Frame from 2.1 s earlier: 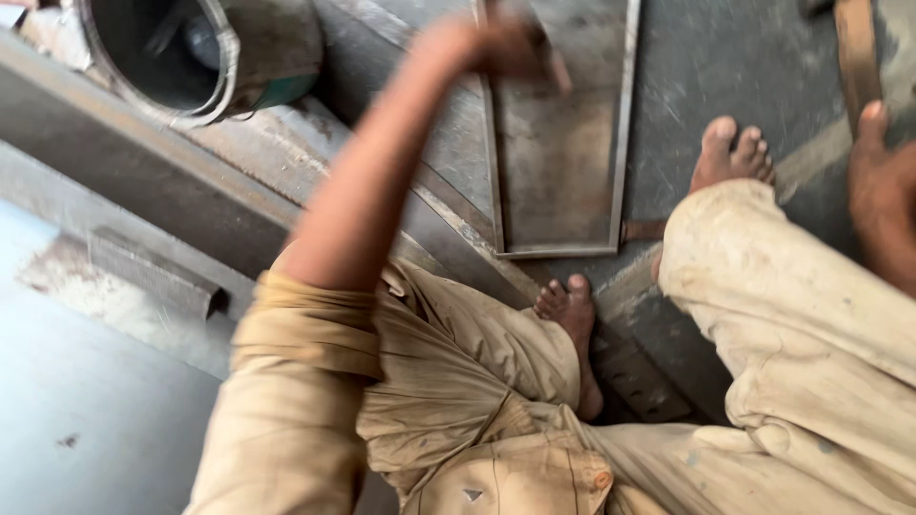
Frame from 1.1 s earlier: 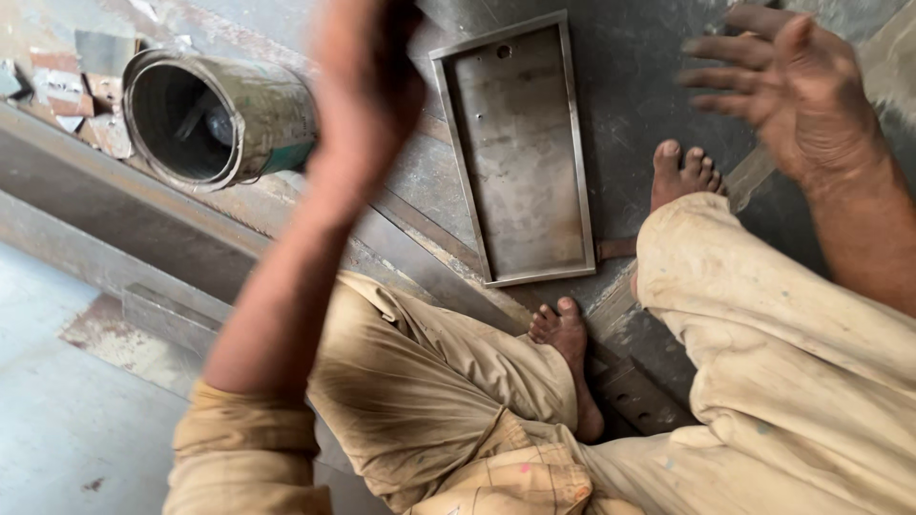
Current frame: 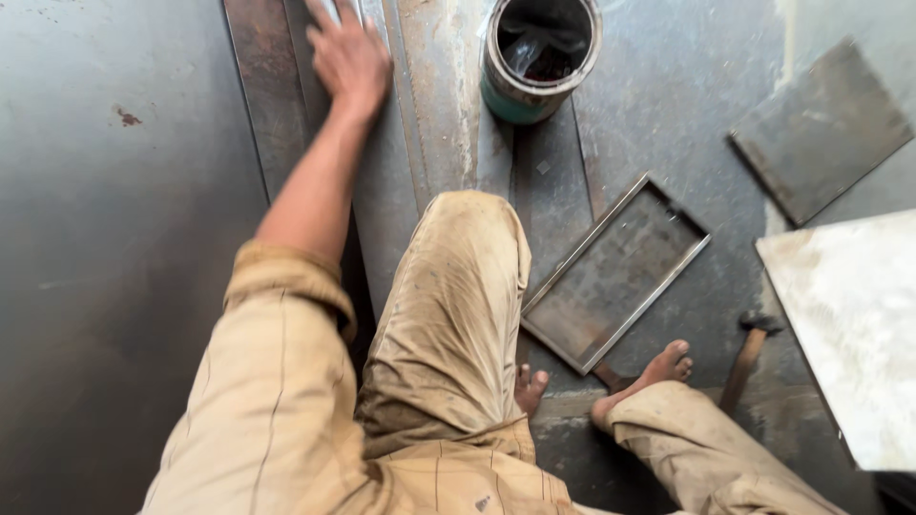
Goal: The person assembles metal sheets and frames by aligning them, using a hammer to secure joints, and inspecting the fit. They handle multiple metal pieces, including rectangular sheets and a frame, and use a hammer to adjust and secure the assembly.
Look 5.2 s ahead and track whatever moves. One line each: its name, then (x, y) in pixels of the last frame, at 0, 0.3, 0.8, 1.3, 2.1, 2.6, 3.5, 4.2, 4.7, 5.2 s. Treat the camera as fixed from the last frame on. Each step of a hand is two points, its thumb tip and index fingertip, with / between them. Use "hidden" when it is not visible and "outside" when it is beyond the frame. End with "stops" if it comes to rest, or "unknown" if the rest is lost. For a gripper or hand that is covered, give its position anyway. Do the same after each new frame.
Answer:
rectangular metal tray panel with hole: (615, 275) (615, 275) (615, 275) (615, 275) (641, 238) (835, 150) (747, 235) (786, 208) outside (905, 365)
square metal sheet with folded edges: (856, 332) (894, 279) (474, 98) (387, 127) (359, 116) (369, 136) (359, 154) (350, 103) (395, 162) (377, 208)
small rectangular steel block: (332, 14) hidden hidden hidden hidden hidden hidden outside hidden hidden
right hand: (905, 359)/(892, 350) outside/(912, 289) (502, 193)/(512, 177) (621, 254)/(623, 257) (598, 321)/(620, 307) (911, 228)/outside (789, 302)/(834, 278) (766, 263)/(770, 254) (884, 500)/(857, 417) (786, 430)/(747, 372)

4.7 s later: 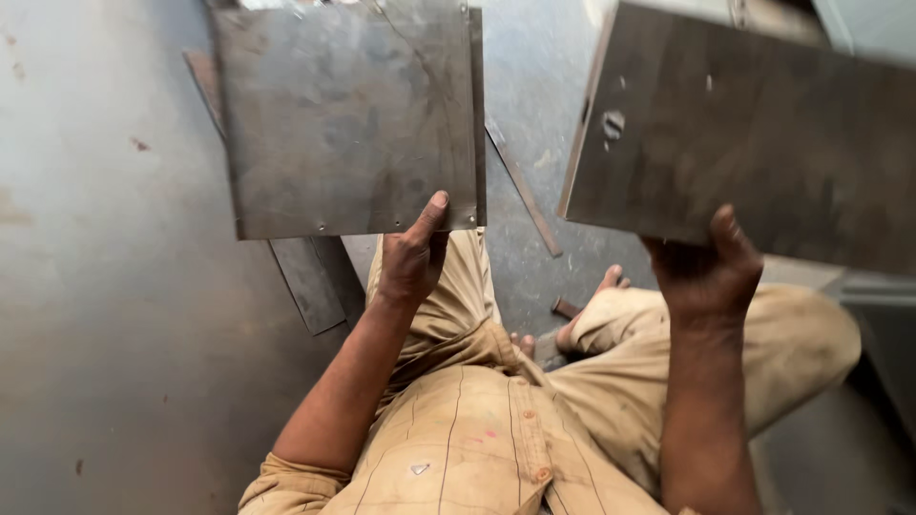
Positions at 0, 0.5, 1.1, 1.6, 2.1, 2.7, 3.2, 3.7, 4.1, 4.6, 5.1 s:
rectangular metal tray panel with hole: (751, 136) (737, 14) (608, 43) (588, 95) (597, 93) (604, 95) (593, 132) (593, 149) (650, 145) (663, 122) (657, 166)
square metal sheet with folded edges: (351, 122) (349, 122) (363, 147) (361, 173) (361, 170) (358, 167) (362, 187) (365, 198) (390, 172) (419, 189) (424, 195)
left hand: (440, 206)/(441, 194) (460, 215)/(460, 206) (455, 231)/(454, 227) (451, 232)/(449, 228) (458, 242)/(454, 233) (454, 240)/(451, 235) (459, 240)/(454, 227) (457, 241)/(454, 234) (466, 231)/(463, 231) (464, 255)/(457, 250) (467, 249)/(463, 241)
right hand: (721, 212)/(695, 181) (658, 200)/(628, 185) (623, 220)/(600, 205) (625, 224)/(603, 216) (623, 227)/(603, 219) (626, 236)/(604, 224) (628, 232)/(604, 223) (626, 232)/(602, 220) (681, 208)/(661, 199) (698, 203)/(671, 192) (676, 203)/(653, 208)

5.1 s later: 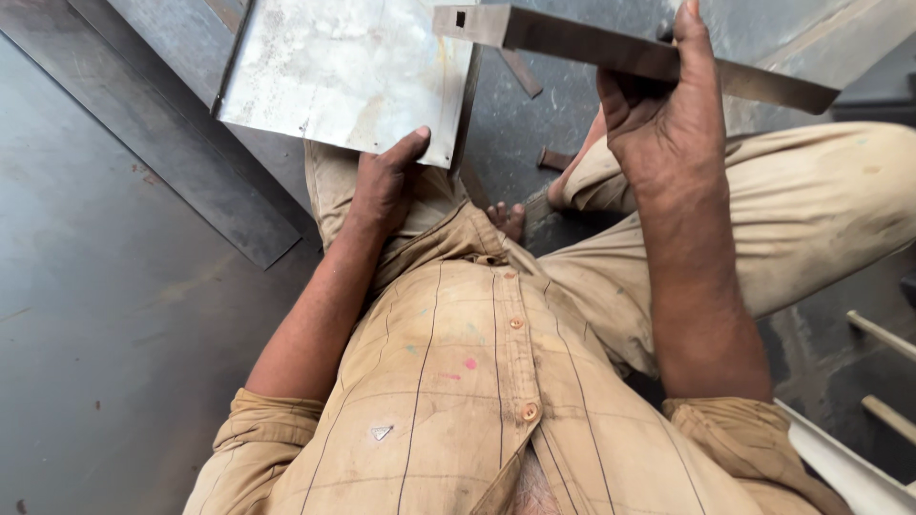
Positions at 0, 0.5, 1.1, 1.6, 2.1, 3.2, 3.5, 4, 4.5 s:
rectangular metal tray panel with hole: (637, 54) (653, 50) hidden hidden hidden outside (555, 76) (506, 101) (506, 101)
square metal sheet with folded edges: (348, 69) (338, 72) outside outside (68, 14) (161, 23) (193, 2) outside outside
left hand: (421, 133)/(418, 119) (408, 127)/(411, 117) (333, 132)/(338, 107) (336, 143)/(340, 127) (326, 150)/(325, 119) (293, 103)/(304, 101) (301, 108)/(316, 112) (340, 128)/(345, 114) (431, 135)/(447, 106)
right hand: (696, 9)/(662, 21) (667, 28)/(633, 18) (648, 73)/(602, 4) (630, 88)/(585, 32) (631, 94)/(585, 43) (586, 43)/(610, 19) (548, 85)/(544, 79) (539, 76)/(535, 82) (550, 18)/outside

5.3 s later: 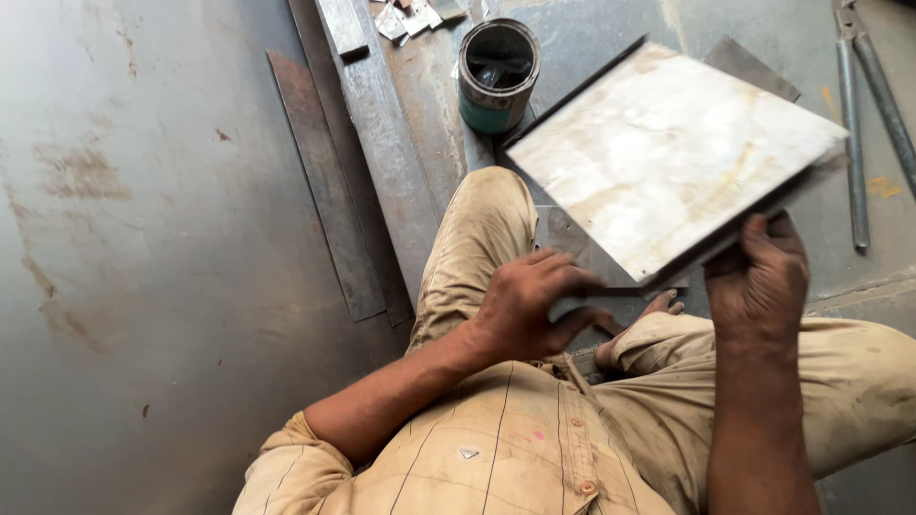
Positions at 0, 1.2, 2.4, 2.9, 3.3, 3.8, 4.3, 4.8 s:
rectangular metal tray panel with hole: (630, 286) (630, 286) (607, 229) (615, 185) (474, 142) (276, 262) (233, 313) (219, 320)
square metal sheet with folded edges: (673, 160) (370, 193) (366, 195) (367, 198) (368, 197) (376, 210) stops
left hand: (603, 319)/(598, 279) (396, 235)/(389, 235) (393, 261)/(369, 238) (396, 258)/(368, 229) (416, 250)/(370, 230) (422, 231)/(376, 222) (413, 224)/(388, 226) (410, 226)/(391, 228)
right hand: (754, 209)/(755, 190) (623, 257)/(619, 269) (602, 246)/(586, 274) (607, 185)/(598, 187) (530, 146)/(532, 133) (393, 203)/(408, 202) (365, 217)/(383, 210) (360, 223)/(374, 212)

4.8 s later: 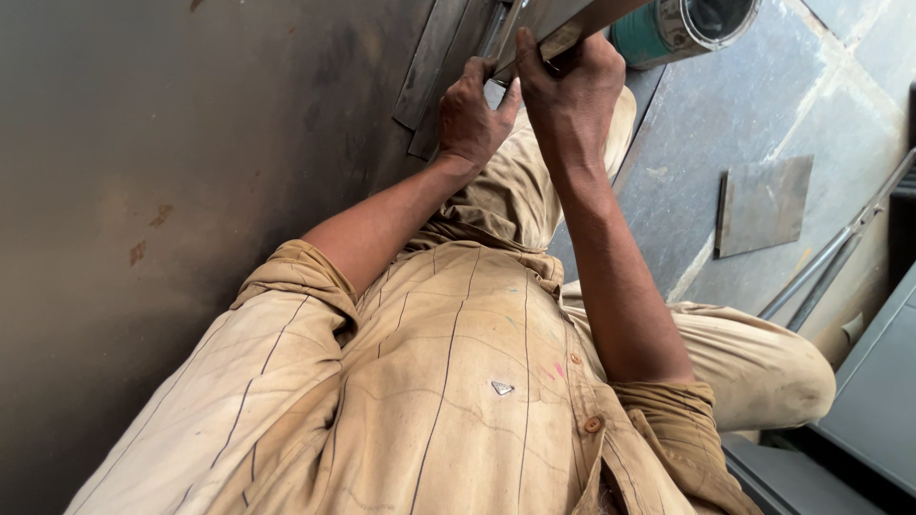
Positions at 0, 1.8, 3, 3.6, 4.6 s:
rectangular metal tray panel with hole: (572, 21) (431, 34) outside outside outside
square metal sheet with folded edges: (495, 31) (517, 28) (484, 40) (456, 45) (436, 48)
teal paint can: (687, 26) (679, 27) (718, 83) stops
left hand: (517, 83)/(494, 65) (455, 107)/(498, 83) (479, 103)/(445, 74) (447, 115)/(423, 80) (424, 114)/(394, 72)
right hand: (522, 34)/(544, 36) (660, 61)/(675, 49) (633, 1)/outside outside outside

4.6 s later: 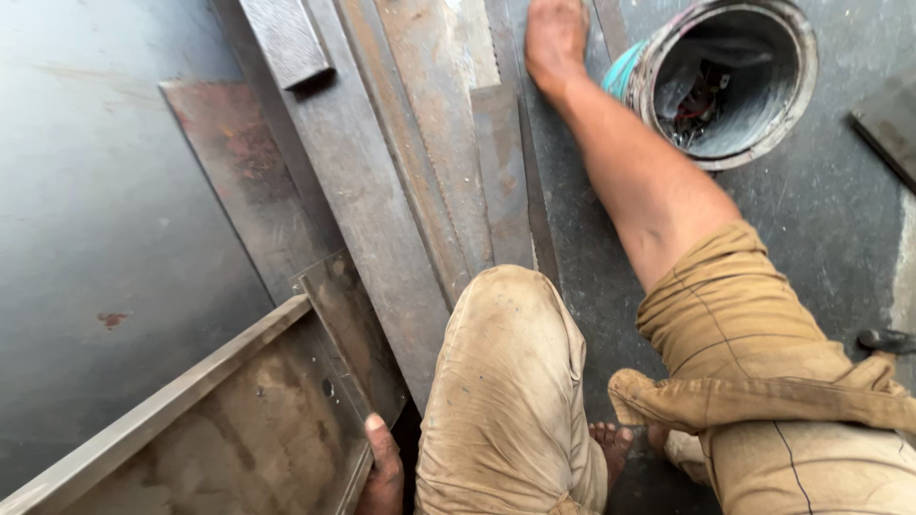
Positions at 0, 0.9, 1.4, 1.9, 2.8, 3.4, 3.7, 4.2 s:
rectangular metal tray panel with hole: (215, 436) (195, 454) (339, 384) (387, 298) (296, 338) (268, 296) (326, 316) (270, 380)
square metal sheet with folded edges: (358, 336) (365, 313) (362, 331) (359, 353) (337, 349) (329, 321) (338, 342) (351, 374)
left hand: (378, 417)/(332, 405) (392, 388)/(385, 379) (404, 399)/(385, 380) (410, 395)/(379, 372) (392, 416)/(390, 413) (393, 412)/(389, 411) (398, 406)/(398, 407) (396, 418)/(396, 413)
right hand: (542, 10)/(539, 1) (559, 90)/(561, 79) (570, 172)/(563, 145) (433, 281)/(427, 279) (365, 333)/(354, 327) (358, 338)/(368, 330) (380, 319)/(389, 309) (364, 332)/(355, 332)

